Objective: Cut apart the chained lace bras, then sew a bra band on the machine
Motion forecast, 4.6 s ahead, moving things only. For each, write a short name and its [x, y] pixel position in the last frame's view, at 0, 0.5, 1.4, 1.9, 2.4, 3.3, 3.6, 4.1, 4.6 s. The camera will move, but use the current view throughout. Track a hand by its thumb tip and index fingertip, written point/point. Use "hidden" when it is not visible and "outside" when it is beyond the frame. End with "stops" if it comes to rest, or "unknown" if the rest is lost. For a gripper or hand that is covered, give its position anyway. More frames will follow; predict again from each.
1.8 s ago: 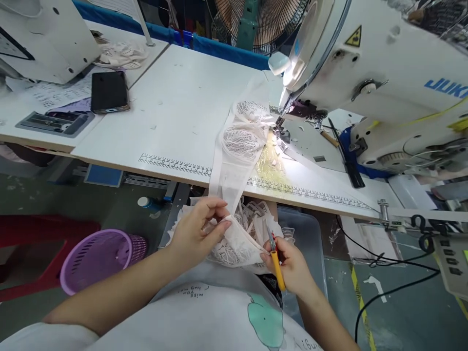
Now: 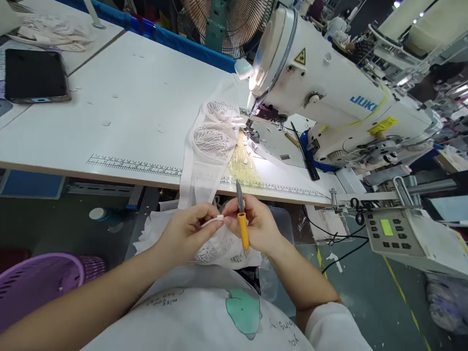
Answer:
scissors with red and yellow handles: [242, 214] [223, 243] [245, 248] [264, 244] [265, 250] [277, 176] stops
pale pink lace bra: [219, 246] [197, 235] [192, 234] [191, 237] [193, 250] [209, 235] [199, 236] [194, 234] [188, 244]
left hand: [221, 220]/[217, 226] [204, 207]/[191, 206] [176, 204]/[168, 203] unknown
right hand: [223, 222]/[231, 213] [221, 249]/[224, 244] [249, 249]/[247, 253] [251, 242]/[253, 242] [255, 254]/[260, 258] [262, 194]/[260, 195] [203, 240]/[209, 232] [214, 242]/[217, 250] [213, 253]/[204, 252]

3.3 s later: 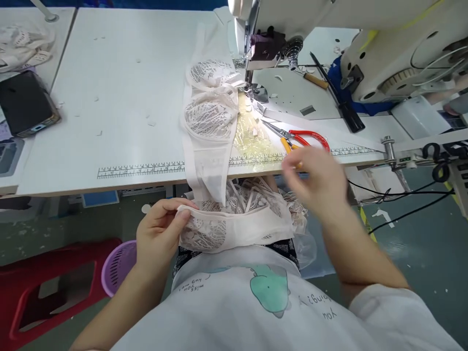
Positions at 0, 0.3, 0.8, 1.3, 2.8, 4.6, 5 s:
pale pink lace bra: [223, 229] [216, 229] [206, 233] [201, 245] [214, 235] [224, 225] [224, 221]
left hand: [188, 211]/[184, 211] [194, 211]/[189, 210] [179, 223]/[173, 222] [174, 247]/[171, 246] [187, 211]/[182, 211] unknown
right hand: [278, 170]/[276, 172] [224, 228]/[228, 220] [231, 235]/[237, 241] [232, 246]/[223, 245] [244, 233]/[242, 234] [285, 215]/[279, 212] [283, 203]/[277, 202]

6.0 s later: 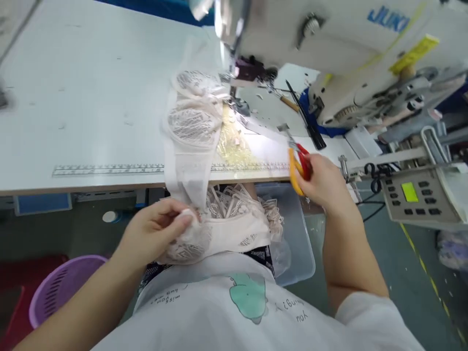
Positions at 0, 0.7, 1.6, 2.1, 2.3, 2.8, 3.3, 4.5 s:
scissors with red and yellow handles: [297, 158] [245, 236] [242, 234] [242, 235] [242, 234] [245, 222] [233, 231] [247, 241]
pale pink lace bra: [208, 237] [201, 247] [204, 250] [204, 249] [204, 248] [205, 246] [199, 238] [199, 243]
left hand: [194, 216]/[191, 220] [211, 220]/[202, 226] [214, 220]/[202, 233] [216, 218]/[200, 229] [215, 218]/[200, 228] [211, 220]/[201, 232] [192, 213]/[193, 214] [176, 230]/[176, 230]
right hand: [289, 176]/[295, 172] [251, 265]/[256, 240] [248, 270]/[248, 240] [240, 253]/[249, 240] [236, 251]/[249, 238] [233, 235]/[246, 233] [217, 233]/[223, 230] [231, 243]/[236, 244]

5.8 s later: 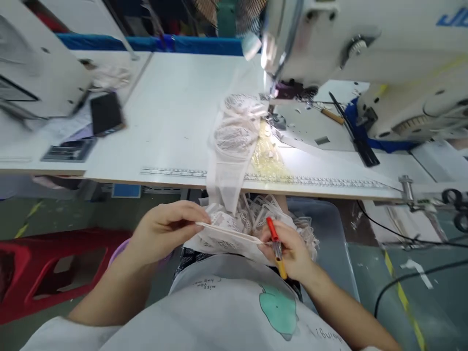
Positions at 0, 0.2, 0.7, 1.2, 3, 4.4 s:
scissors with red and yellow handles: [276, 248] [272, 246] [266, 244] [257, 244] [283, 239] [265, 231]
pale pink lace bra: [230, 242] [220, 244] [219, 238] [235, 247] [203, 250] [219, 236]
left hand: [201, 225]/[206, 229] [199, 225]/[200, 228] [191, 214]/[194, 213] [239, 239]/[241, 242] unknown
right hand: [260, 245]/[262, 248] [257, 246]/[259, 250] [249, 245]/[263, 247] [239, 245]/[256, 248] [259, 242]/[264, 238] [257, 233]/[258, 231]

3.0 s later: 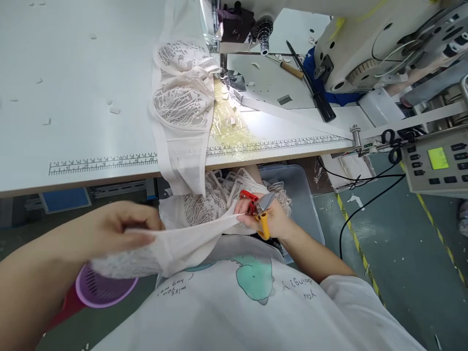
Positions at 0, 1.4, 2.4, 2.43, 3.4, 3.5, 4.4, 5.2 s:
scissors with red and yellow handles: [259, 212] [241, 208] [240, 201] [241, 200] [238, 219] [239, 219] [241, 216] [390, 206]
pale pink lace bra: [172, 248] [193, 226] [214, 223] [215, 222] [205, 223] [204, 223] [209, 222] [208, 226]
right hand: [236, 220]/[241, 215] [234, 212]/[235, 210] [223, 209]/[234, 201] [224, 212]/[237, 200] [229, 241]/[244, 221] [228, 240]/[244, 222] [231, 222]/[242, 218] [342, 204]/[345, 203]

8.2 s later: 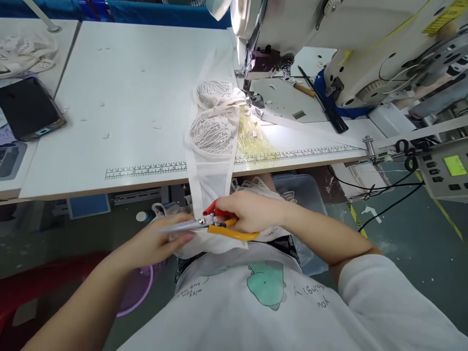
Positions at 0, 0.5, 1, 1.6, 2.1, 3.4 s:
scissors with red and yellow handles: [216, 223] [214, 208] [213, 203] [210, 217] [252, 233] [260, 218]
pale pink lace bra: [216, 242] [227, 231] [235, 232] [231, 237] [220, 234] [242, 233]
left hand: [199, 232]/[199, 228] [219, 225]/[218, 220] [221, 224]/[215, 222] [220, 229]/[211, 246] [205, 219]/[207, 227] [234, 227]/[235, 223]
right hand: [226, 231]/[230, 225] [225, 218]/[235, 209] [229, 213]/[238, 205] [231, 220]/[234, 212] [248, 255]/[262, 237] [257, 224]/[270, 222]

